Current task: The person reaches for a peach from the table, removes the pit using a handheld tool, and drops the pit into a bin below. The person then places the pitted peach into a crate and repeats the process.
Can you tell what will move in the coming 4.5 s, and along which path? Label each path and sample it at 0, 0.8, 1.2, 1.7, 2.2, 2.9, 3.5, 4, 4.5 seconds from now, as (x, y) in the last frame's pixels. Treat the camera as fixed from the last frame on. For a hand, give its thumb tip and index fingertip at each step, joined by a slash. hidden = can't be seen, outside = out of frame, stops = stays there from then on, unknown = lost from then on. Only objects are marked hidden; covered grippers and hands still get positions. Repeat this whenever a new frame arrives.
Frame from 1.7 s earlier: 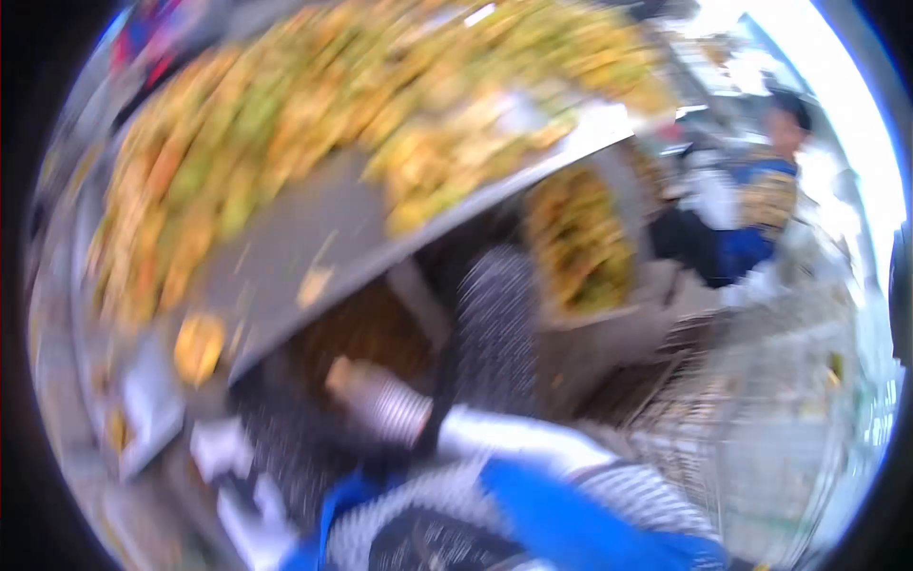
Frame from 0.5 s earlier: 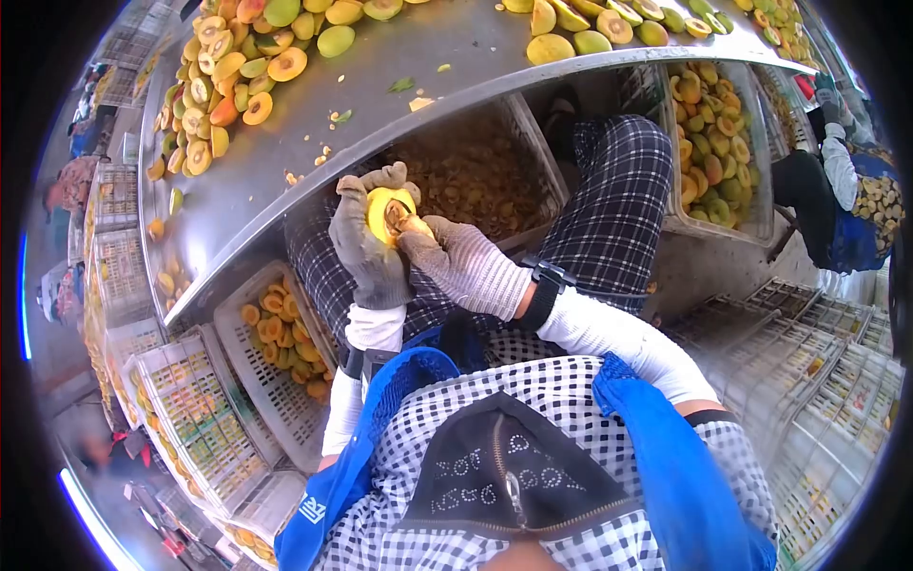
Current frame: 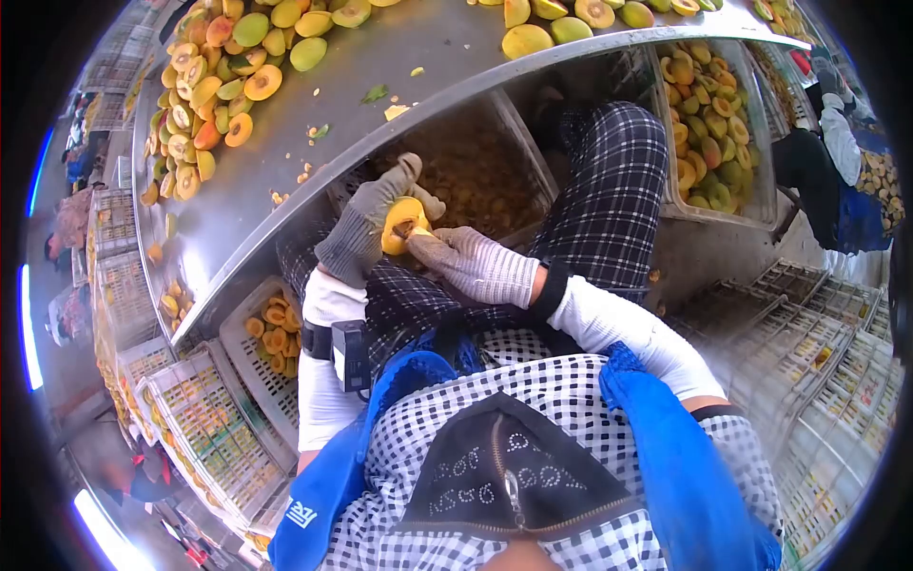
wooden-handled pitting tool: (417, 234) (396, 238) (409, 223) (421, 191) (394, 190) (416, 192) (397, 227) (400, 227) (402, 234)
orange-yellow peach half: (238, 130) (238, 130) (238, 130) (239, 120) (353, 227) (399, 241) (368, 226) (367, 219) (379, 217)
left hand: (390, 151)/(430, 191) (355, 175)/(383, 175) (257, 269)/(253, 280) (260, 121)/(242, 136) (375, 252)/(353, 171) (408, 222)/(390, 175) (309, 206)/(372, 192) (298, 198)/(388, 182) (324, 184)/(388, 193)
right hand: (410, 239)/(421, 272) (391, 253)/(394, 276) (411, 228)/(424, 262) (414, 201)/(423, 225) (367, 221)/(377, 227) (421, 204)/(418, 216) (392, 244)/(417, 250) (392, 238)/(408, 246) (394, 243)/(408, 253)

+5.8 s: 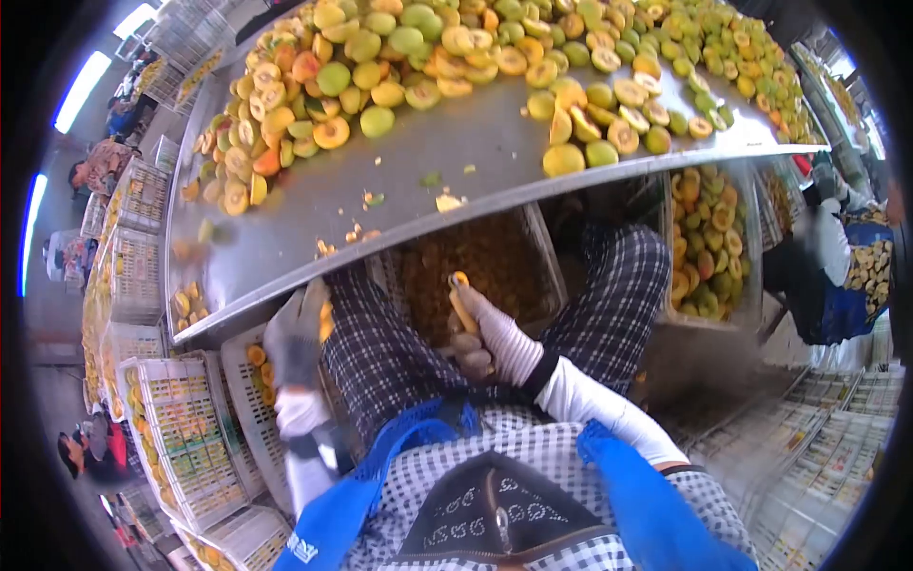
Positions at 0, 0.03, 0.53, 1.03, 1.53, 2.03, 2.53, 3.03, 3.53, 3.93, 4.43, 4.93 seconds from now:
wooden-handled pitting tool: (461, 304) (459, 306) (478, 322) (463, 264) (490, 238) (779, 156) (749, 194) (565, 108) (550, 124) (553, 125) (485, 163) (330, 201)
pale yellow peach half: hidden hidden hidden hidden hidden hidden hidden hidden hidden (492, 84) (464, 186) (302, 281)
left hand: (323, 304)/(315, 288) (308, 316)/(298, 302) unknown
right hand: (462, 283)/(458, 331) (462, 282)/(457, 329) (482, 294)/(475, 347) (470, 244)/(454, 285) (481, 247)/(477, 267) (786, 156)/(773, 153) (756, 198)/(738, 208) (557, 108)/(546, 103) (539, 125)/(527, 127) (542, 127)/(530, 133) (459, 183)/(451, 171) (326, 233)/(325, 218)

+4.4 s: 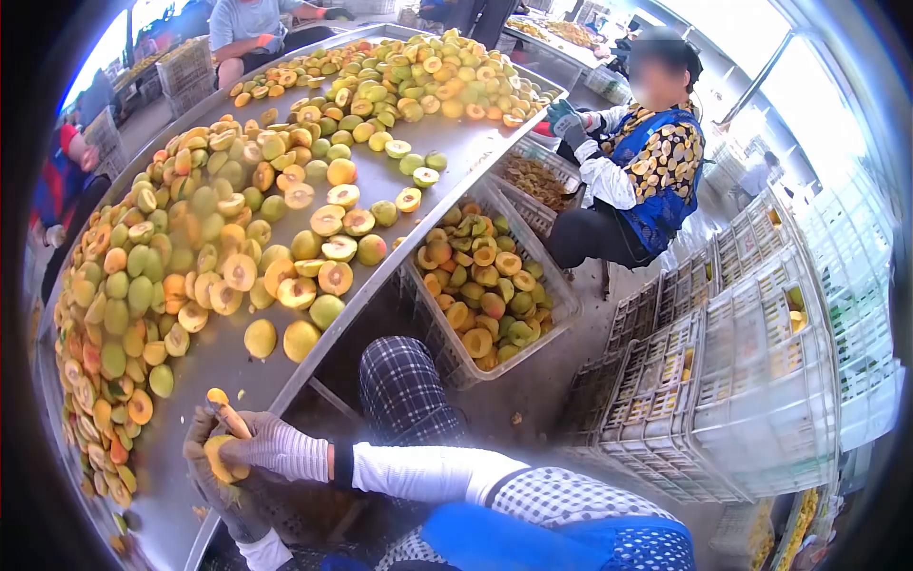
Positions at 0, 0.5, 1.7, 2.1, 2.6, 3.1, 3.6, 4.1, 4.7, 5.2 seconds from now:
wooden-handled pitting tool: (230, 417) (171, 494) (296, 482) (312, 494) (286, 522) (278, 530) (276, 525) (287, 526) (281, 534) (291, 536)
pale yellow peach half: (224, 458) (203, 549) (258, 491) (266, 507) (298, 546) (257, 530) (253, 528) (263, 530) (266, 529) (272, 533)
left hand: (194, 448)/(206, 417) (193, 551)/(183, 526) (212, 485)/(235, 457) (228, 495)/(249, 481) (263, 533)/(270, 514) (254, 519)/(252, 509) (213, 524)/(239, 502) (227, 523)/(254, 505) (230, 511)/(247, 506) (236, 513)/(256, 502)
right hand: (223, 452)/(216, 436) (187, 518)/(178, 507) (303, 498)/(316, 496) (299, 478)/(315, 511) (291, 529)/(303, 538) (266, 516)/(295, 542) (279, 536)/(297, 535) (289, 536)/(305, 529) (282, 547)/(293, 555) (283, 541)/(298, 547)

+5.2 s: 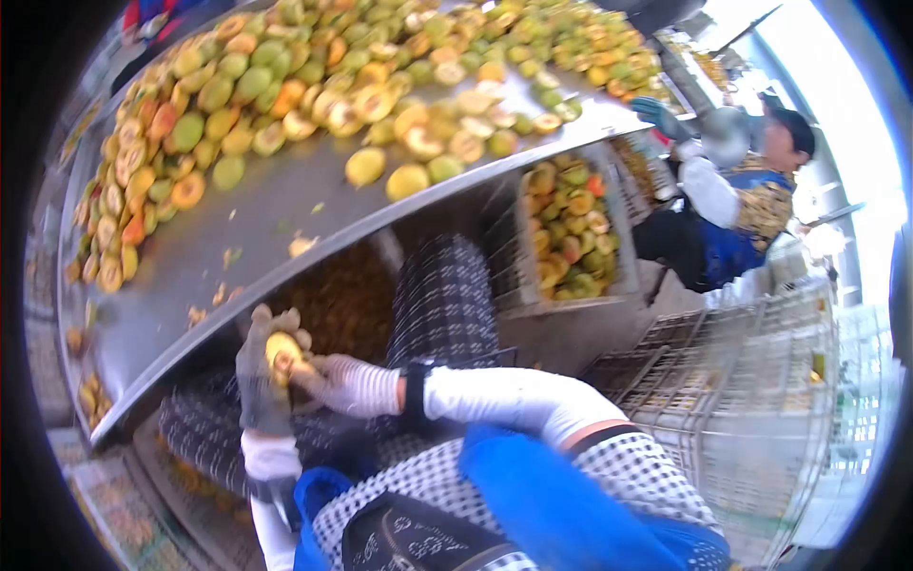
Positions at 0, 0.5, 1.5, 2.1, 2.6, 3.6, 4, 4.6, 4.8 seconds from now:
wooden-handled pitting tool: (301, 368) (270, 377) (301, 343) (315, 326) (298, 339) (304, 362) (301, 359) (294, 372) (298, 360)
pale yellow peach half: (282, 355) (253, 351) hidden hidden hidden hidden hidden hidden hidden
green-skinned peach half: (228, 171) (228, 171) (228, 171) (223, 242) (230, 339) (284, 352) (286, 346) (276, 340) (283, 330)
left hand: (256, 316)/(282, 316) (238, 316)/(260, 319) (117, 341)/(118, 349) (224, 182)/(209, 177) (190, 322)/(228, 295) (256, 302)/(293, 333) (256, 292)/(290, 320) (235, 297)/(278, 296) (248, 307)/(279, 286)
right hand: (293, 368)/(297, 387) (262, 360)/(281, 401) (296, 319)/(306, 365) (303, 322)/(303, 354) (299, 339)/(303, 371) (297, 367)/(317, 374) (294, 369)/(304, 384) (288, 345)/(305, 398) (295, 338)/(304, 392)

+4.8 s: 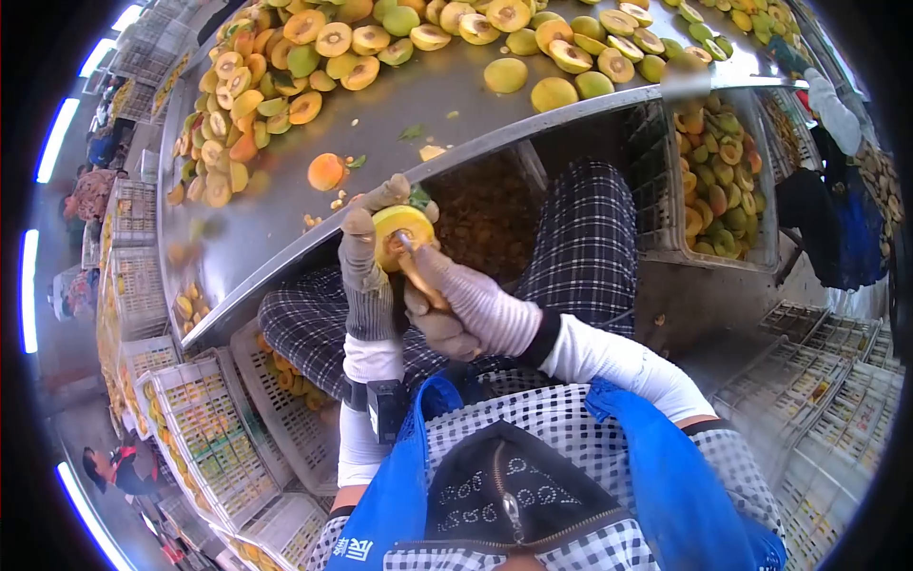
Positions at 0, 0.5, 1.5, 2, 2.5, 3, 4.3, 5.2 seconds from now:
wooden-handled pitting tool: (417, 271) (430, 262) (439, 280) (443, 259) (424, 246) (411, 272) (443, 257) (418, 279)
green-skinned peach half: (402, 236) (427, 234) (307, 280) hidden hidden hidden hidden hidden
red-orange peach half: (327, 171) (327, 171) (327, 171) (327, 171) (315, 217) (395, 260) (435, 240) hidden
left hand: (364, 210)/(404, 190) (387, 212)/(405, 205) (275, 260)/(302, 246) (295, 188)/(288, 181) (259, 207)/(312, 180) (353, 219)/(387, 219) (437, 203)/(444, 225) (188, 292)/(190, 274)
right hand: (416, 247)/(418, 306) (427, 255)/(446, 310) (442, 251)/(450, 310) (439, 240)/(443, 290) (429, 253)/(425, 273) (411, 289)/(429, 287) (434, 253)/(451, 308) (415, 270)/(427, 310)

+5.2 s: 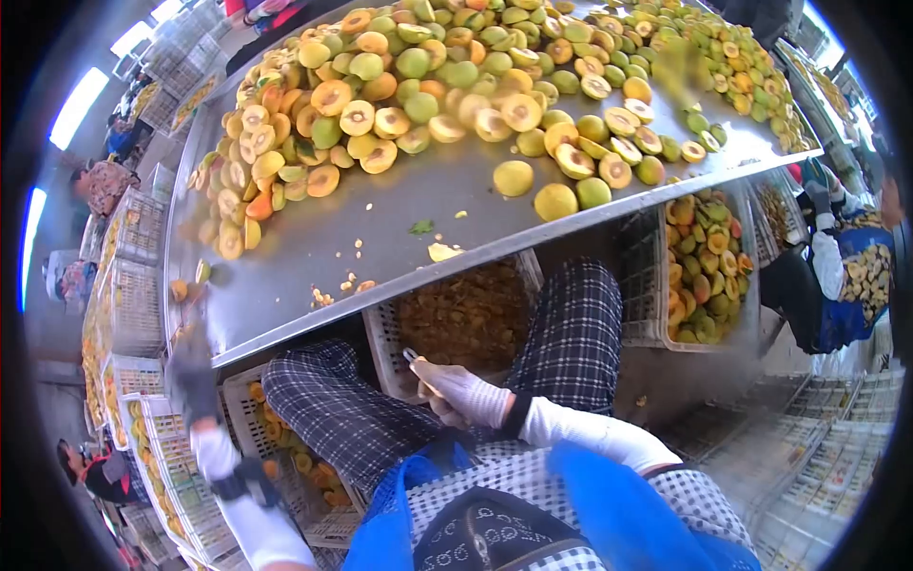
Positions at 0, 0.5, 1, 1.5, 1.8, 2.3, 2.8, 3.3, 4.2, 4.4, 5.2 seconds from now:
wooden-handled pitting tool: (421, 368) (433, 344) (531, 256) (361, 211) (644, 260) (545, 253) (517, 282) (433, 358) (445, 369) (442, 368) (402, 349)
golden peach half: (322, 180) (320, 213) (318, 255) (337, 287) (375, 259) (505, 259) (450, 305) (415, 339) (393, 323) (276, 425) hidden
yellow peach piece: (253, 233) (253, 233) (253, 233) (253, 233) (253, 233) (253, 233) (253, 233) (253, 233) (253, 233) (253, 233) (247, 275)
left hand: (198, 341)/(201, 324) (330, 189)/(321, 175) (300, 243)/(322, 232) (352, 284)/(345, 262) (385, 249)/(382, 224) (496, 243)/(500, 211) (434, 285)/(467, 280) (374, 312)/(409, 309) (350, 304)/(388, 301) (269, 401)/(262, 388) (245, 259)/(245, 267)
right hand: (419, 361)/(427, 396) (426, 348)/(431, 372) (529, 274)/(519, 263) (396, 251)/(382, 229) (632, 267)/(622, 279) (527, 271)/(523, 253) (501, 308)/(498, 293) (429, 374)/(447, 370) (454, 348)/(452, 395) (441, 348)/(444, 386) (403, 351)/(412, 376)

